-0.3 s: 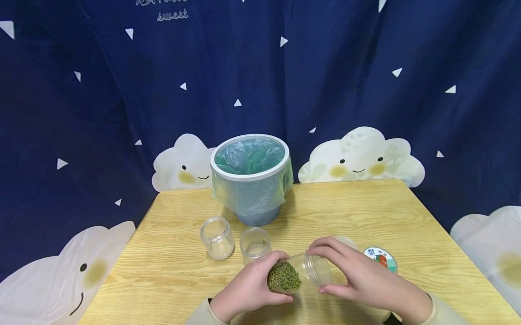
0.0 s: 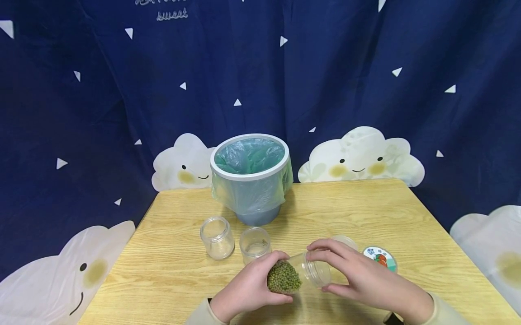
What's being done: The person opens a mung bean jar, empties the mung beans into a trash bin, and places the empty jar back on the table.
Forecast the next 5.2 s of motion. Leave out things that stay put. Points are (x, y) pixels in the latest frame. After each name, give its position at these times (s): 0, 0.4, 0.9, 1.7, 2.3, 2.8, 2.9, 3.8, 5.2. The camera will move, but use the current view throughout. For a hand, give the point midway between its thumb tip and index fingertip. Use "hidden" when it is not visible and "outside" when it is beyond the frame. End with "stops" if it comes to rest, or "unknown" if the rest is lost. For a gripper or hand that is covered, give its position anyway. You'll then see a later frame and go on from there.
clear plastic mung bean jar: (295, 274) (292, 270) (289, 260) (283, 257) (282, 258) (283, 258) (283, 258) (283, 262) (272, 244)
clear round jar lid: (319, 269) (322, 265) (343, 247) (343, 283) (343, 289) (346, 288) stops
left hand: (294, 279) (293, 276) (287, 268) (282, 265) (282, 266) (282, 267) (282, 268) (283, 269) (273, 252)
right hand: (316, 274) (320, 266) (335, 246) (337, 288) (339, 294) (341, 292) (342, 291) (345, 292) (332, 252)

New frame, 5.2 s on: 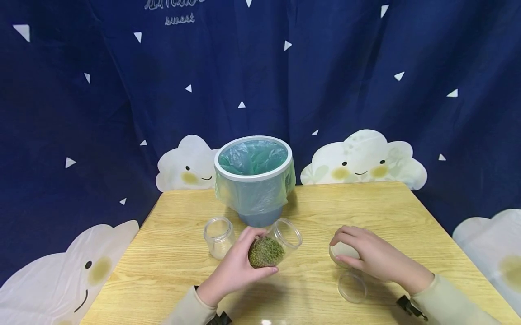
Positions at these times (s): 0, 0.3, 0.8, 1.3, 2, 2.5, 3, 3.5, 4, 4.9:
clear plastic mung bean jar: (275, 244) (272, 235) (271, 224) (269, 208) (259, 192) (253, 184) (252, 181) (254, 181) (253, 181) (224, 162)
left hand: (276, 252) (274, 244) (272, 231) (269, 214) (257, 201) (253, 192) (253, 188) (254, 188) (253, 188) (223, 167)
right hand: (335, 252) (331, 240) (319, 217) (310, 188) (301, 160) (296, 153) (289, 154) stops

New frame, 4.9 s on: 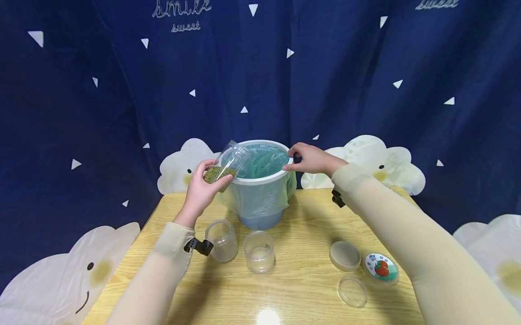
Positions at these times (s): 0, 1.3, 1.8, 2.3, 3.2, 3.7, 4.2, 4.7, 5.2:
clear plastic mung bean jar: (226, 165) (220, 167) stops
left hand: (226, 170) (215, 169) (215, 169) (215, 168) (209, 165) (209, 162) stops

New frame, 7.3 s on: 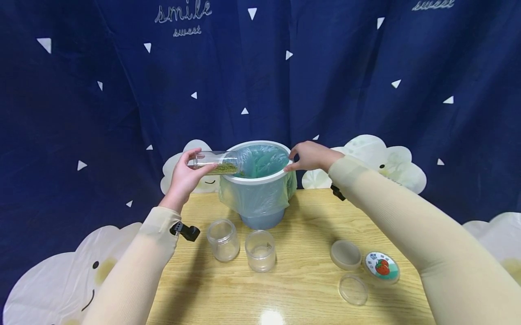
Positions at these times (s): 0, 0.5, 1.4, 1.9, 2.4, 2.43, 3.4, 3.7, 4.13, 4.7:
clear plastic mung bean jar: (219, 162) (219, 163) (221, 159) (222, 158) (223, 159) (223, 159) (223, 159) (224, 157) (230, 156) (234, 156)
left hand: (209, 157) (209, 157) (210, 153) (208, 154) (211, 156) (211, 156) (214, 155) (217, 151) (224, 149) (231, 147)

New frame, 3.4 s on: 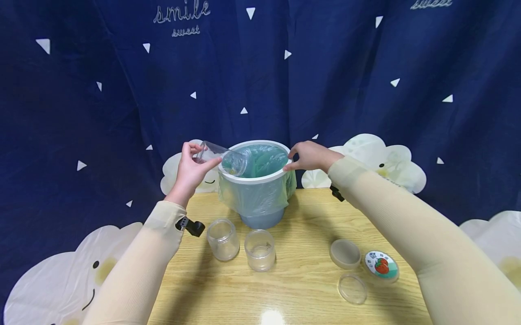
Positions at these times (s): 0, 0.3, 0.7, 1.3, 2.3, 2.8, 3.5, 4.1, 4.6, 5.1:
clear plastic mung bean jar: (222, 159) (224, 157) (229, 156) (233, 155) (230, 157) (244, 166) (265, 201) (282, 235) (291, 253) (294, 263)
left hand: (213, 154) (216, 151) (223, 149) (230, 147) (224, 163) (237, 178) (270, 208) (288, 241) (295, 260) (296, 270)
right hand: (289, 164) (289, 164) (289, 164) (289, 164) (292, 161) (302, 165) (314, 195) (327, 217) (330, 227) (329, 232)

